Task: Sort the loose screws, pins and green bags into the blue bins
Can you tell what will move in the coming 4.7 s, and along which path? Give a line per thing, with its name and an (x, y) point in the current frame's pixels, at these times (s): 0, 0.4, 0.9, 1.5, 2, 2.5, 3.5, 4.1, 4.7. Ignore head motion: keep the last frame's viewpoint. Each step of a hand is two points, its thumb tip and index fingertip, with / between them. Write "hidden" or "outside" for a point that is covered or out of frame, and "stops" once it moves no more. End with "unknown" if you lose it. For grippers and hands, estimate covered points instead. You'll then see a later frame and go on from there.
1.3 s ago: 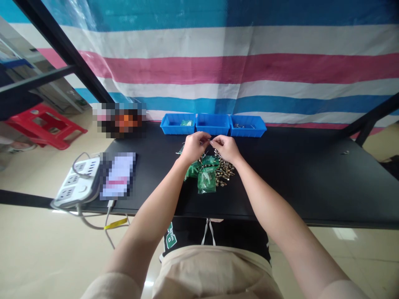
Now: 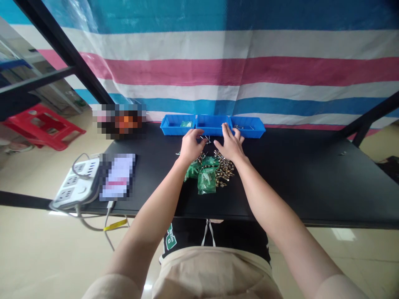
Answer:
small silver screw: hidden hidden hidden hidden hidden (213, 149) (211, 149) (211, 144) (212, 139)
left hand: (205, 140)/(204, 133) (204, 143)/(206, 139) (204, 146)/(206, 144) (205, 149)/(205, 148) (205, 149)/(203, 148) (205, 149)/(205, 148) (208, 149)/(209, 146) (213, 148)/(218, 143) (214, 144)/(215, 140)
right hand: (216, 141)/(222, 123) (216, 141)/(222, 125) (218, 138)/(221, 131) (210, 149)/(213, 148) (215, 152)/(218, 152) (214, 151)/(216, 152) (212, 151)/(211, 153) (211, 143)/(215, 150) (212, 138)/(214, 147)

